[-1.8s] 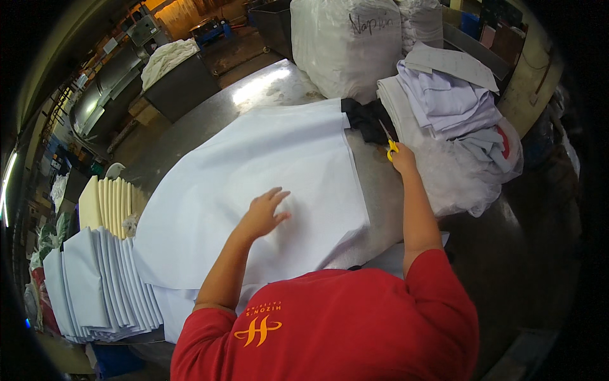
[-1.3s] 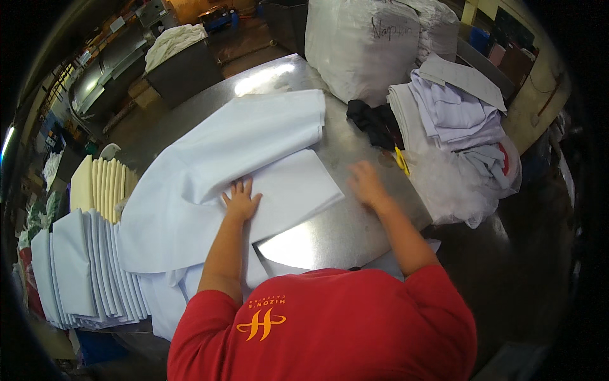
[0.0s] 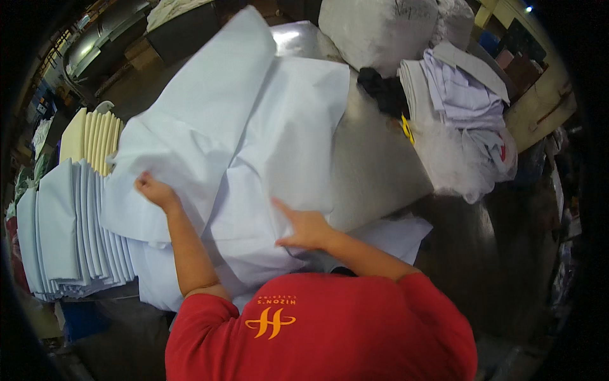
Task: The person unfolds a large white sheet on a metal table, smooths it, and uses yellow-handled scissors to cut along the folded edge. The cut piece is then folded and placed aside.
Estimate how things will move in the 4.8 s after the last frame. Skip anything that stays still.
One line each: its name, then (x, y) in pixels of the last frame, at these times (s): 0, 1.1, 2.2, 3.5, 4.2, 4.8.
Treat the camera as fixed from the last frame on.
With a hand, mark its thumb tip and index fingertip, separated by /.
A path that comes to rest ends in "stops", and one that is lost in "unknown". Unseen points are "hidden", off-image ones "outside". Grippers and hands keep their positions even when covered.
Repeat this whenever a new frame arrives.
large white sheet: (243, 171) (367, 273) (349, 258) (341, 296) (372, 320) (309, 328)
left hand: (151, 175)/(155, 174) (182, 226)/(173, 225) (173, 224)/(162, 222) (229, 216)/(223, 205) (272, 320)/(272, 312) outside/(198, 377)
right hand: (284, 232)/(281, 203) (442, 285)/(446, 281) (435, 237)/(432, 229) (418, 268)/(430, 249) (532, 256)/(534, 239) (401, 257)/(401, 254)

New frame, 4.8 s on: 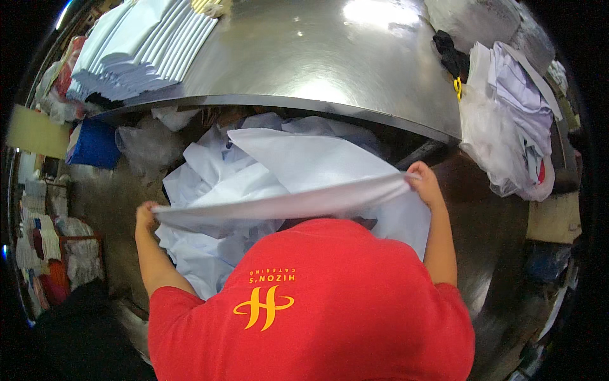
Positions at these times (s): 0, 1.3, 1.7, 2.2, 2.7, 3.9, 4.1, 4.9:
large white sheet: (285, 190) (309, 146) (274, 146) (277, 140) (276, 135) (340, 158) (358, 163) (329, 140)
left hand: (154, 209)/(156, 204) (178, 118)/(177, 118) (182, 110)/(180, 111) (182, 104)/(181, 104) (191, 96)/(191, 96) (253, 137)/(249, 131) (269, 140)/(268, 132) (201, 59)/(205, 49)
right hand: (408, 177)/(410, 174) (459, 152)/(463, 153) (466, 153)/(468, 155) (468, 156)/(470, 158) (468, 148)/(473, 150) (579, 160)/(577, 152) unknown

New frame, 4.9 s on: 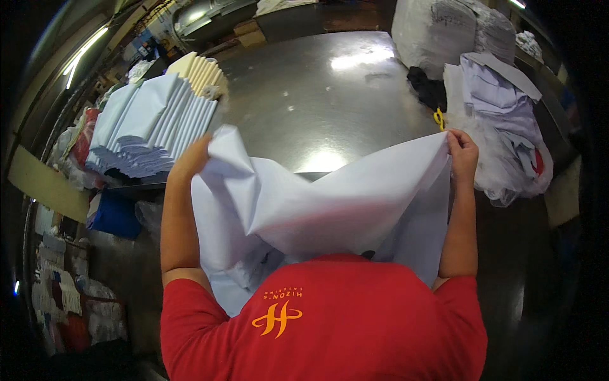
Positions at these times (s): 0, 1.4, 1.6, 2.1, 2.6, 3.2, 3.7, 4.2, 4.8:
large white sheet: (324, 210) (309, 233) (260, 240) (207, 207) (308, 209) (300, 210) (288, 215) (288, 219) (283, 210)
left hand: (207, 149)/(209, 139) (208, 240)/(209, 235) (119, 259)/(118, 254) (64, 212)/(63, 205) (163, 188)/(164, 186) (194, 196)/(192, 194) (205, 199)/(203, 199) (207, 210)/(206, 209) (196, 185)/(195, 185)
right hand: (447, 131)/(445, 130) (536, 154)/(535, 151) (471, 155)/(469, 152) (395, 171)/(393, 173) (462, 181)/(463, 182) (460, 175)/(464, 177) (466, 176)/(469, 178) stops

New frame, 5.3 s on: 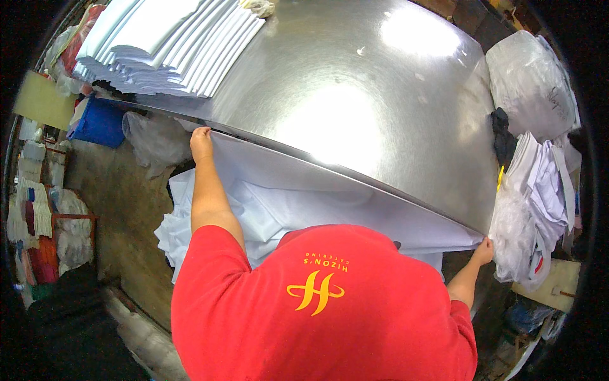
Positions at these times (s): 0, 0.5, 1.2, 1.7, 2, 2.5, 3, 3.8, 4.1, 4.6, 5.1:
large white sheet: (314, 195) (326, 194) (356, 204) (263, 228) (250, 258) (319, 259) (389, 263) (270, 317) (251, 278) (400, 264) (376, 247)
left hand: (208, 130)/(207, 127) (207, 123)/(206, 118) (210, 120)/(208, 115) (342, 207)/(340, 206) (317, 248)/(311, 248) (267, 221)/(260, 219) (350, 259)/(352, 254) unknown
right hand: (486, 237)/(486, 240) (485, 237)/(486, 238) (483, 238)/(484, 239) (353, 215)/(350, 198) (325, 244)/(321, 239) (510, 263)/(512, 250) unknown

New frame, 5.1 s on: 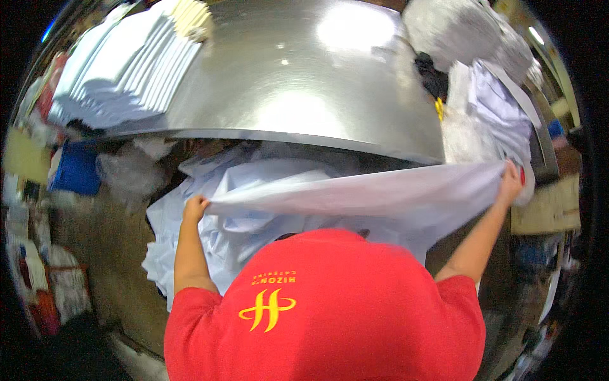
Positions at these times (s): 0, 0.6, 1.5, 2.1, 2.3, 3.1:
large white sheet: (328, 198) (312, 178) (255, 169) (253, 166) (262, 164) (299, 178)
left hand: (208, 202)/(205, 201) (157, 147)/(156, 147) (171, 143)/(170, 145) (168, 138)/(166, 138) (167, 138)/(166, 138) (258, 156)/(257, 152)
right hand: (508, 165)/(508, 161) (447, 169)/(447, 171) (453, 170)/(457, 171) (454, 172)/(457, 173) (453, 173)/(456, 175) (413, 151)/(418, 143)

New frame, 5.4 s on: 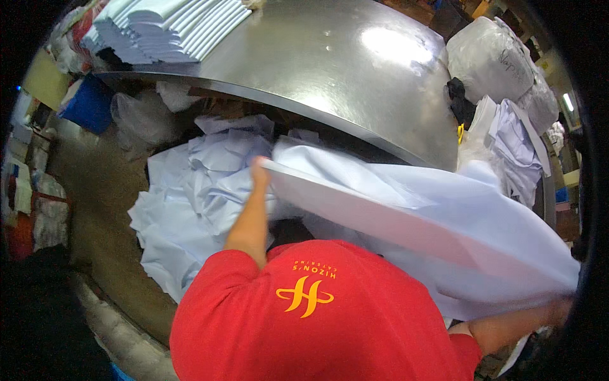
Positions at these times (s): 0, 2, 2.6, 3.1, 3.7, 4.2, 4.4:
large white sheet: (366, 210) (319, 148) (271, 135) (272, 135) (329, 153) (259, 144) (229, 178)
left hand: (258, 160)/(261, 160) (182, 84)/(180, 83) (195, 88)/(194, 88) (194, 85)/(193, 84) (190, 82)/(187, 82) (327, 158)/(327, 151) (292, 176)/(293, 168)
right hand: (568, 263)/(571, 258) (455, 193)/(455, 195) (459, 196)/(460, 198) (459, 198)/(461, 200) (453, 190)/(453, 191) (330, 163)/(327, 150) (304, 172)/(304, 169)

